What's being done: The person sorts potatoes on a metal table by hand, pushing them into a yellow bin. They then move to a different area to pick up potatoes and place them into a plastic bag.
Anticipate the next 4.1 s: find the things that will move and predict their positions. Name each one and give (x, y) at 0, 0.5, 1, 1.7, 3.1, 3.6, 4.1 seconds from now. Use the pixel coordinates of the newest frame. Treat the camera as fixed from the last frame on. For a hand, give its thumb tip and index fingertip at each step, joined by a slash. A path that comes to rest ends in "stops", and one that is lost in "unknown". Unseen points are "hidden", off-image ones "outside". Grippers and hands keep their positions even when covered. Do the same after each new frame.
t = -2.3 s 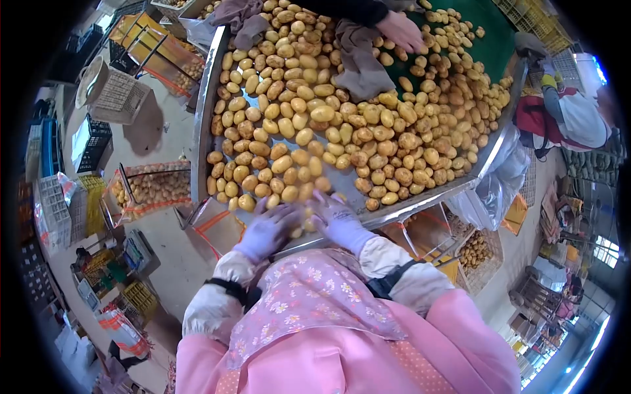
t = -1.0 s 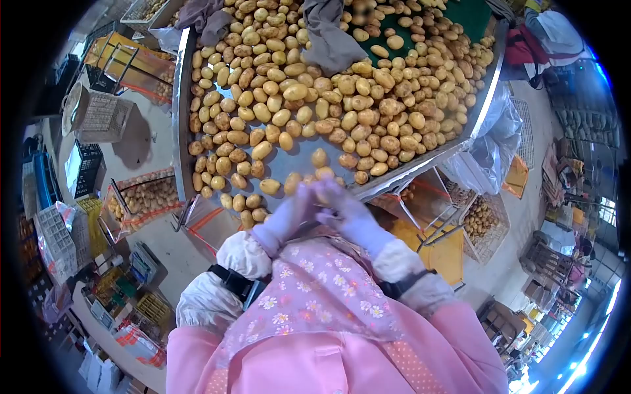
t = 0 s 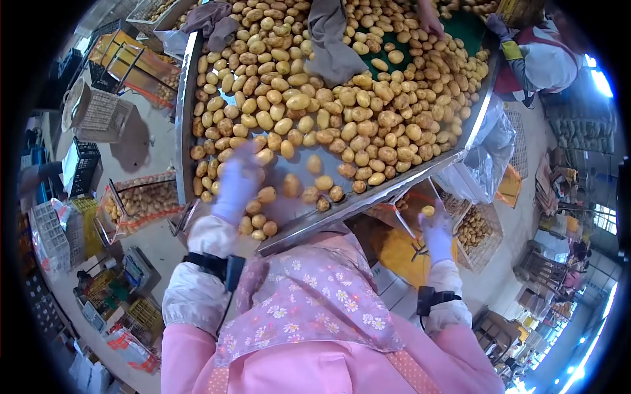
loose yellow potatoes: (266, 177) (270, 179) (283, 161) (281, 134) (247, 121) (293, 177) (279, 182)
left hand: (259, 166)/(257, 151) (272, 216)/(272, 193) (316, 204)/(325, 189) (273, 111)/(279, 91) (231, 124)/(220, 109) (243, 222)/(247, 204) (213, 180)/(202, 166)
right hand: (417, 211)/(429, 198) (331, 169)/(336, 156) (374, 169)/(374, 148) (299, 153)/(299, 147) (252, 129)/(247, 105) (324, 210)/(323, 185) (329, 162)/(332, 141)

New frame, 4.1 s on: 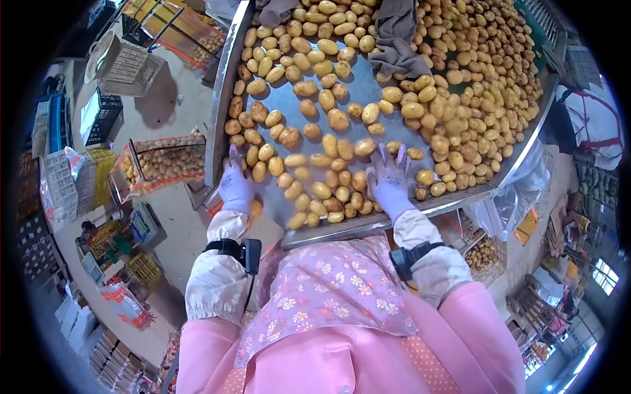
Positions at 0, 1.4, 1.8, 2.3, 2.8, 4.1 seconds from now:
loose yellow potatoes: (315, 182) (309, 185) (322, 175) (325, 174) (309, 167) (323, 152)
left hand: (245, 166)/(235, 148) (270, 180)/(264, 161) (327, 217)/(338, 203) (334, 215)/(346, 201) (295, 181)/(300, 165) (301, 157)/(303, 142)
right hand: (370, 172)/(377, 151) (335, 171)/(334, 158) (439, 233)/(440, 226) (391, 194)/(387, 190) (369, 163)/(363, 153) (362, 136)/(360, 132)

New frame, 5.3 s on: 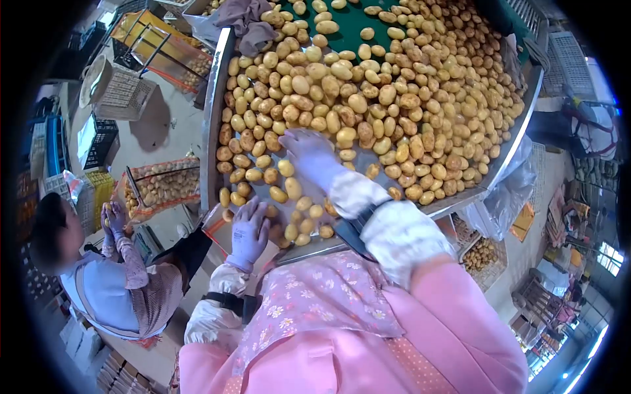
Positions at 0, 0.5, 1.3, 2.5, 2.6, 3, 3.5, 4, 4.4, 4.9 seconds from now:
loose yellow potatoes: (281, 192) (309, 205) (303, 191) (292, 183) (289, 186) (297, 184) (289, 184) (298, 146) (310, 193) (320, 193)
left hand: (266, 223)/(266, 205) (288, 188)/(292, 170) (304, 239)/(319, 225) (280, 229)/(282, 208) (273, 216)/(273, 195) (267, 179)/(264, 158) (296, 238)/(313, 220) (287, 146)/(278, 123) (274, 232)/(279, 211) (304, 186)/(313, 174)
right hand: (292, 157)/(286, 146) (336, 232)/(341, 208) (356, 190)/(364, 166) (317, 196)/(307, 182) (310, 188)/(300, 176) (411, 225)/(414, 211) (327, 199)/(326, 192) (319, 146)/(318, 121) (349, 215)/(343, 200) (360, 150)/(358, 146)

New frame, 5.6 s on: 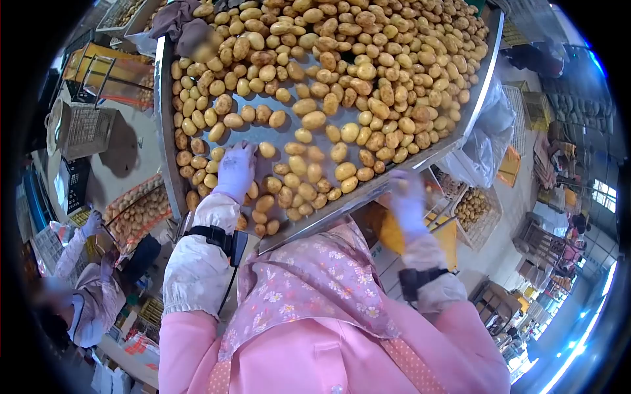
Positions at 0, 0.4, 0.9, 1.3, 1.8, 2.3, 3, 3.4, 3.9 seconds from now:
loose yellow potatoes: (286, 187) (279, 187) (236, 189) (235, 188) (257, 172) (237, 120) (266, 154) (277, 150) (290, 140)
blemished yellow potato: hidden hidden hidden hidden hidden hidden (284, 62) (314, 67) hidden
left hand: (251, 159)/(254, 147) (245, 189)/(242, 180) (233, 203)/(235, 195) (248, 193)/(239, 171) (265, 221)/(268, 201) (211, 105)/(197, 88) (211, 184)/(203, 169) (233, 119)/(233, 104) (345, 190)/(354, 165)
right hand: (389, 184)/(390, 177) (320, 171)/(318, 160) (292, 200)/(291, 193) (396, 186)/(392, 174) (297, 196)/(284, 175) (266, 128)/(255, 104) (296, 88)/(287, 72) (315, 71)/(310, 62) (368, 167)/(365, 158)

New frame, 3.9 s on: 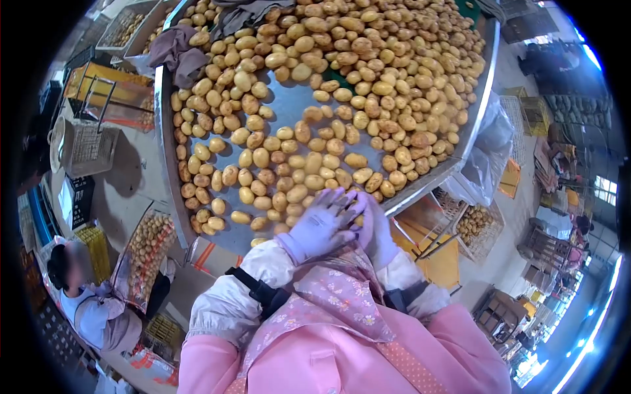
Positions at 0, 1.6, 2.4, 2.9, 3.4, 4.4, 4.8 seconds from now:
loose yellow potatoes: (291, 177) (275, 203) (236, 199) (248, 218) (270, 215) (223, 159) (248, 183)
left hand: (345, 225)/(353, 200) (293, 251)/(301, 232) (210, 252)/(218, 245) (242, 256)/(237, 240) (300, 245)/(294, 221) (217, 198)/(211, 183) (229, 159)/(217, 137)
right hand: (367, 201)/(364, 191) (505, 180)/(517, 177) (241, 125)/(245, 96) (350, 185)/(343, 159) (312, 229)/(311, 208) (275, 96)/(272, 70) (319, 185)/(304, 163)

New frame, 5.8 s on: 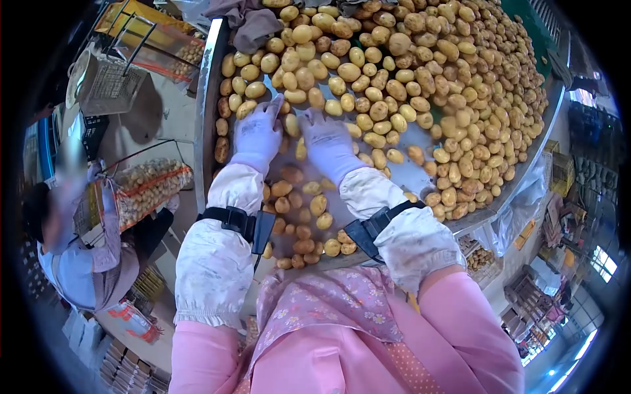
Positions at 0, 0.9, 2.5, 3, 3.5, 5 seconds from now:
loose yellow potatoes: (301, 177) (306, 217) (322, 231) (296, 200) (303, 214) (298, 172)
left hand: (278, 123)/(282, 101) (298, 248)/(305, 229) (393, 277)/(403, 251) (266, 179)/(263, 160) (298, 179)/(298, 166) (252, 174)/(252, 159)
right hand: (312, 142)/(305, 124) (445, 243)/(453, 237) (404, 260)/(392, 249) (501, 286)/(512, 288) (410, 249)/(410, 241) (386, 52)/(394, 29)

